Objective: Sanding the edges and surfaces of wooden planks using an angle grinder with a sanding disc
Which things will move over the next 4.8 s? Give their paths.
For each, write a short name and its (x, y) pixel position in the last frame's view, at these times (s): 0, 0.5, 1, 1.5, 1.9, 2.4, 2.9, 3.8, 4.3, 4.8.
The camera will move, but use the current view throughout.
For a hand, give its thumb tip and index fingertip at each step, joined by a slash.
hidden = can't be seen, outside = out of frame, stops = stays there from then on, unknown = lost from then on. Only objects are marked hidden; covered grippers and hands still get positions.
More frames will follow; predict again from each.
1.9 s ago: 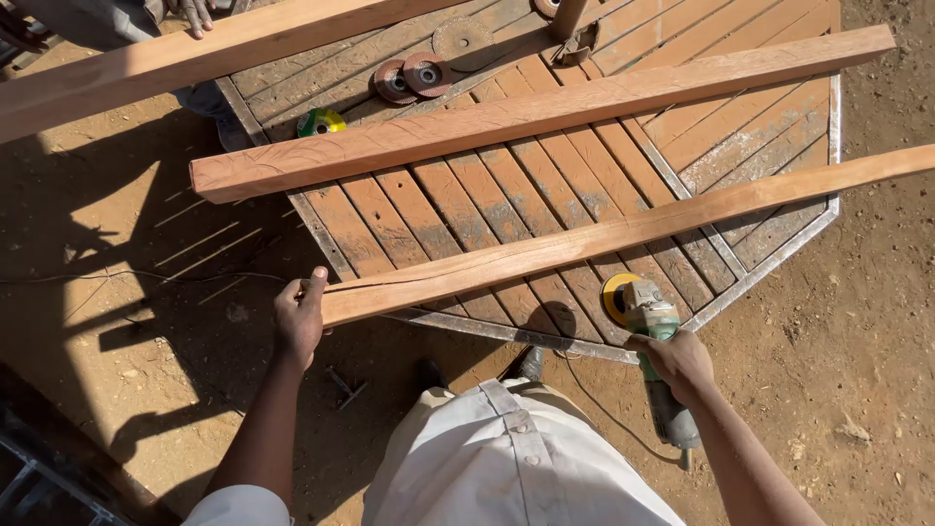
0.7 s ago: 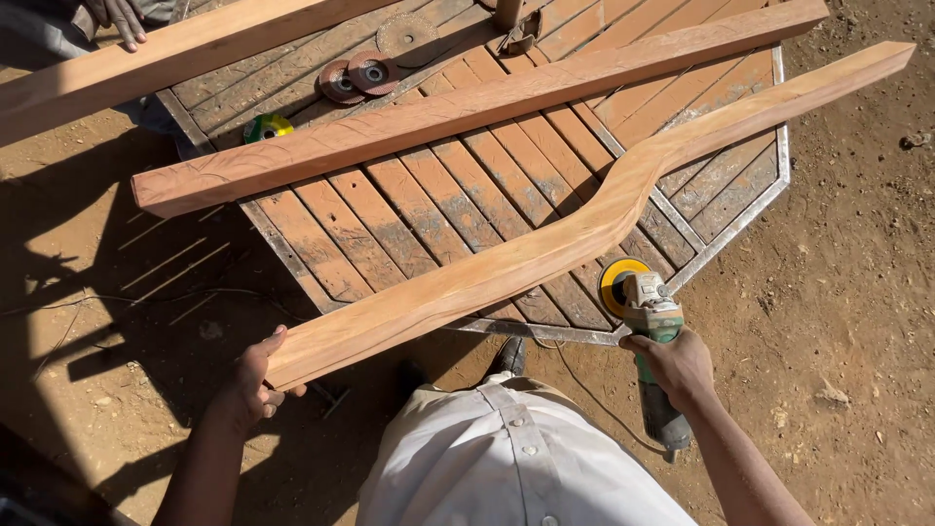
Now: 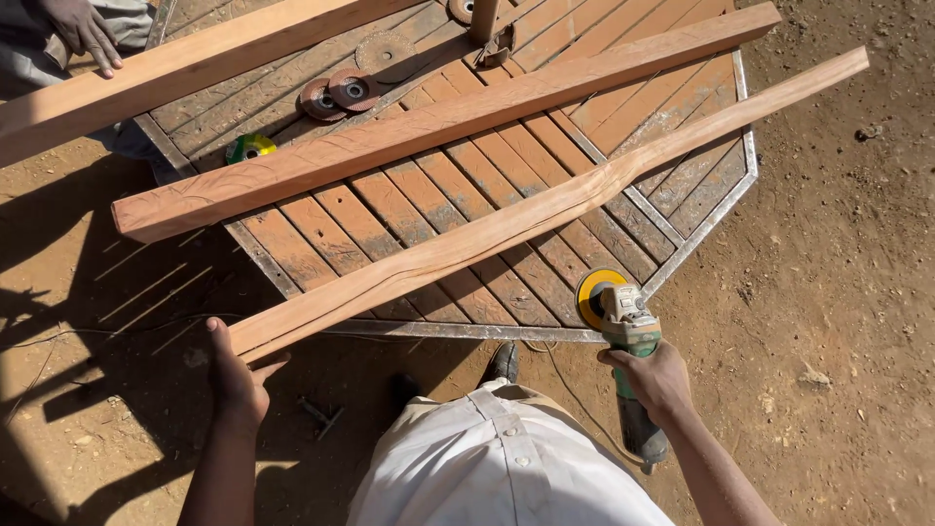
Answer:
angle grinder with yellow disc: (631, 348) (639, 357) (637, 344) (580, 273) (492, 279) (399, 330) (628, 198) (607, 171) (560, 192) (537, 211)
curved wooden plank: (584, 193) (585, 183) (576, 166) (562, 168) (546, 171) (544, 166) (565, 150) (581, 158) stops
left hand: (211, 308)/(223, 323) (214, 287)/(223, 306) (269, 353)/(279, 377) (274, 355)/(272, 344) (237, 354)/(277, 347) (202, 348)/(274, 339) (257, 336)/(273, 342) (410, 320)/(356, 308) (410, 325)/(361, 303) (283, 364)/(273, 389)
right hand: (602, 353)/(623, 357) (605, 361)/(630, 362) (604, 351)/(631, 352) (555, 281)/(581, 284) (472, 295)/(487, 286) (397, 340)/(408, 321) (555, 223)/(582, 222) (586, 183)/(610, 186) (545, 210)/(564, 198) (524, 233)/(543, 219)

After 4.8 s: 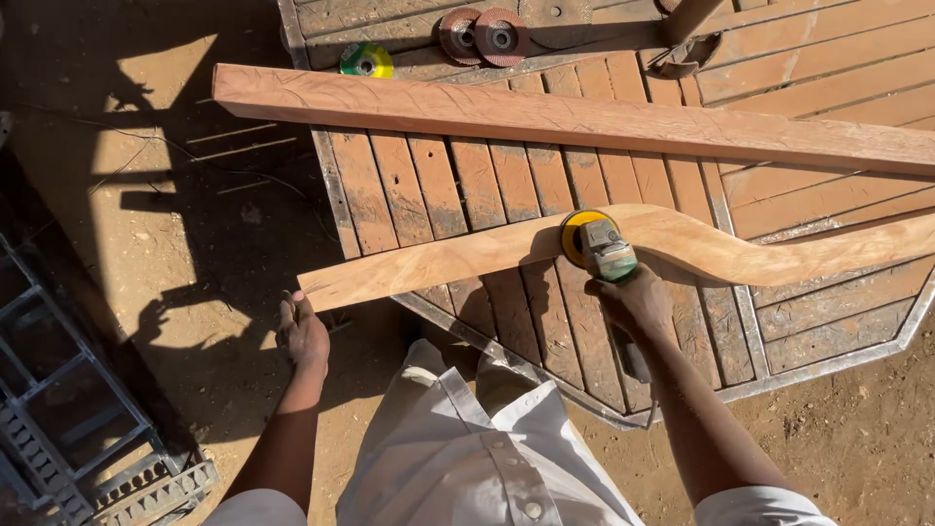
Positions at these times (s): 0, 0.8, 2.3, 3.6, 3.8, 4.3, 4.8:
angle grinder with yellow disc: (615, 273) (360, 317) (807, 338) (689, 376) (613, 357) (710, 320) (713, 312)
curved wooden plank: (694, 245) (646, 245) (769, 248) (498, 306) (501, 303) (545, 300) (511, 292)
left hand: (297, 290)/(282, 302) (171, 303)/(224, 296) (583, 272)/(589, 212) (415, 306)/(443, 265) (417, 304)/(445, 257) (509, 343)/(491, 286) (514, 337)/(491, 287)
right hand: (588, 290)/(617, 283) (373, 327)/(381, 298) (782, 316)/(789, 346) (656, 377)/(689, 381) (601, 382)/(621, 364) (688, 339)/(711, 325) (701, 334)/(726, 320)

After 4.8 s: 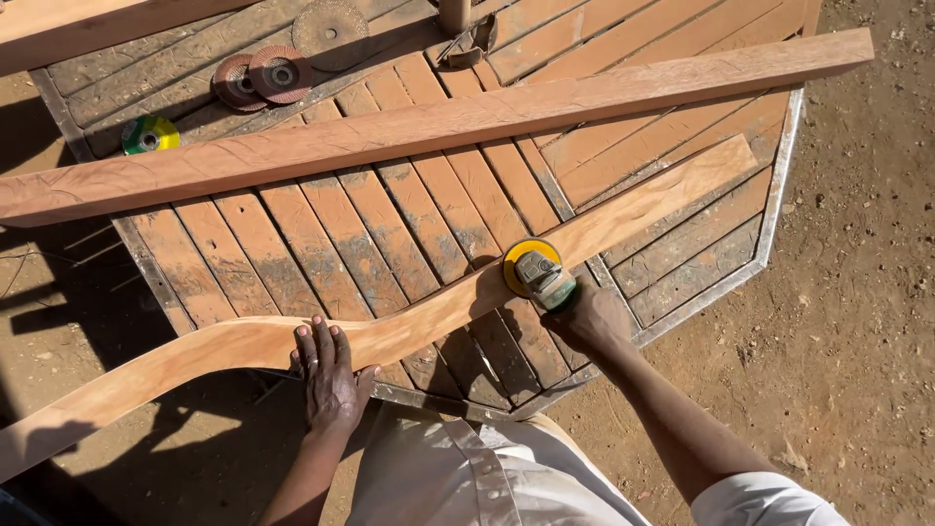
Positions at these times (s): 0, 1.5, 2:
angle grinder with yellow disc: (557, 292) (789, 210) (681, 327)
curved wooden plank: (299, 342) (373, 319) (324, 335)
left hand: (376, 368)/(335, 327) (459, 319)/(462, 278) (420, 360)/(400, 311)
right hand: (547, 317)/(574, 296) (757, 212)/(770, 219) (657, 324)/(664, 324)

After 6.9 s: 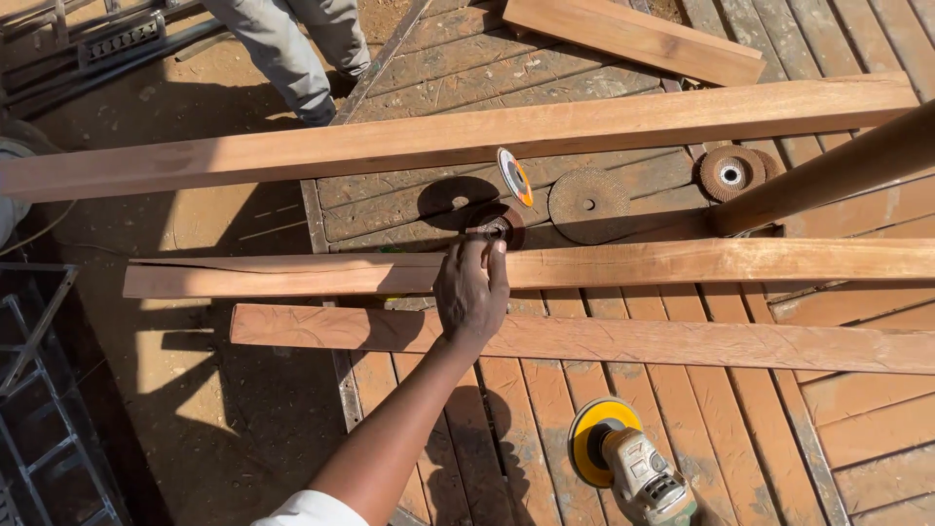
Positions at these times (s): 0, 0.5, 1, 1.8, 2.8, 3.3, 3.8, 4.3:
straight reddish wooden plank: (665, 342) (679, 365) (779, 439) (799, 461) (744, 481) stops
left hand: (496, 238)/(486, 267) (540, 389)/(528, 348) (630, 493)/(617, 444) (566, 493)/(536, 439) outside outside outside outside

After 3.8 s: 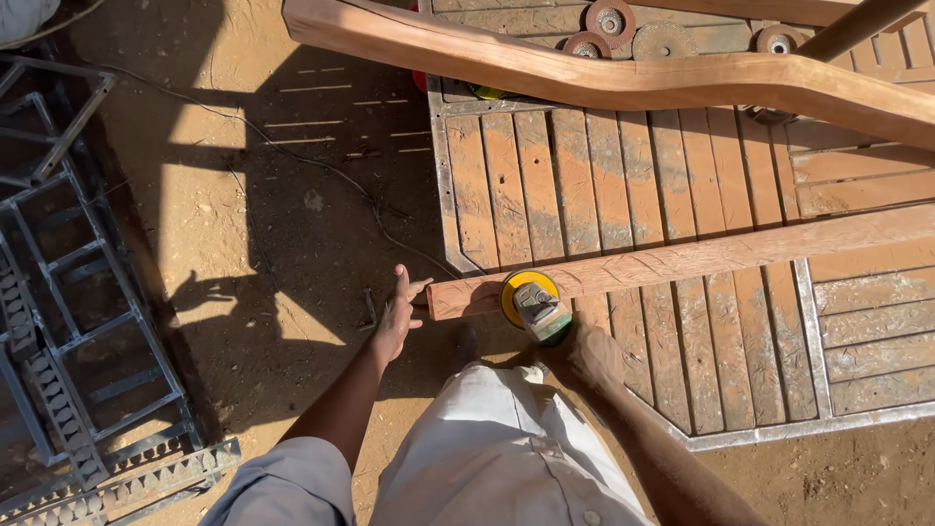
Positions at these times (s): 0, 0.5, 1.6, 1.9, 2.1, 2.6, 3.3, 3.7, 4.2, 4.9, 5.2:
angle grinder with yellow disc: (549, 324) (618, 342) (669, 317) (634, 322) (527, 319) (673, 316) (512, 307) (680, 317) (487, 332) (628, 326) (486, 328)
left hand: (397, 263)/(435, 276) (394, 264)/(435, 275) (394, 271)/(431, 278) (390, 268)/(430, 278) (384, 272)/(424, 281) (381, 279)/(425, 281) (371, 284)/(417, 292) (369, 285)/(421, 296) (360, 284)/(410, 291) (366, 280)/(413, 293) (357, 282)/(407, 287)
right hand: (534, 348)/(568, 333) (578, 352)/(607, 349) (630, 327)/(661, 334) (604, 338)/(630, 334) (506, 350)/(546, 329) (644, 325)/(664, 325) (490, 333)/(531, 315) (649, 328)/(677, 333) (505, 339)/(523, 325) (597, 342)/(630, 333) (476, 362)/(513, 315)

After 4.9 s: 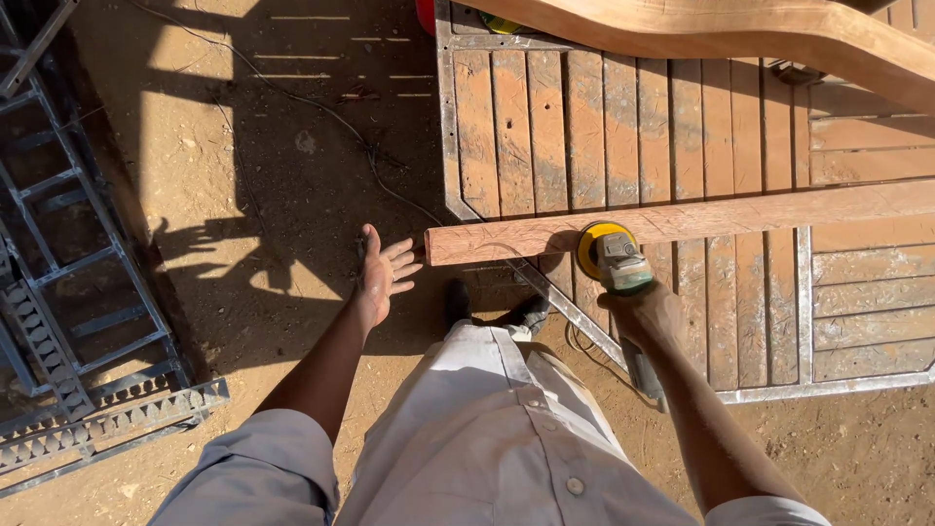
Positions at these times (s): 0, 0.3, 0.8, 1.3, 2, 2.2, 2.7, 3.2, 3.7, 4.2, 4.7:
angle grinder with yellow disc: (627, 286) (482, 281) (757, 268) (604, 270) (796, 263) (658, 267) (850, 267) (711, 263) (831, 228) (681, 248) (689, 274)
left hand: (363, 222)/(410, 240) (353, 222)/(404, 234) (481, 285)/(465, 241) (503, 302)/(478, 251) (503, 306)/(478, 252) (501, 303)/(474, 252) (490, 304)/(467, 254) (485, 303)/(466, 251) (486, 305)/(468, 254) (493, 299)/(481, 248) (434, 276)/(422, 233)
right hand: (595, 300)/(628, 294) (471, 314)/(510, 271) (716, 267)/(745, 282) (588, 298)/(622, 281) (764, 271)/(785, 273) (642, 294)/(670, 280) (811, 264)/(833, 277) (691, 285)/(722, 279) (804, 236)/(826, 249) (658, 276)/(687, 261) (657, 277)/(693, 285)

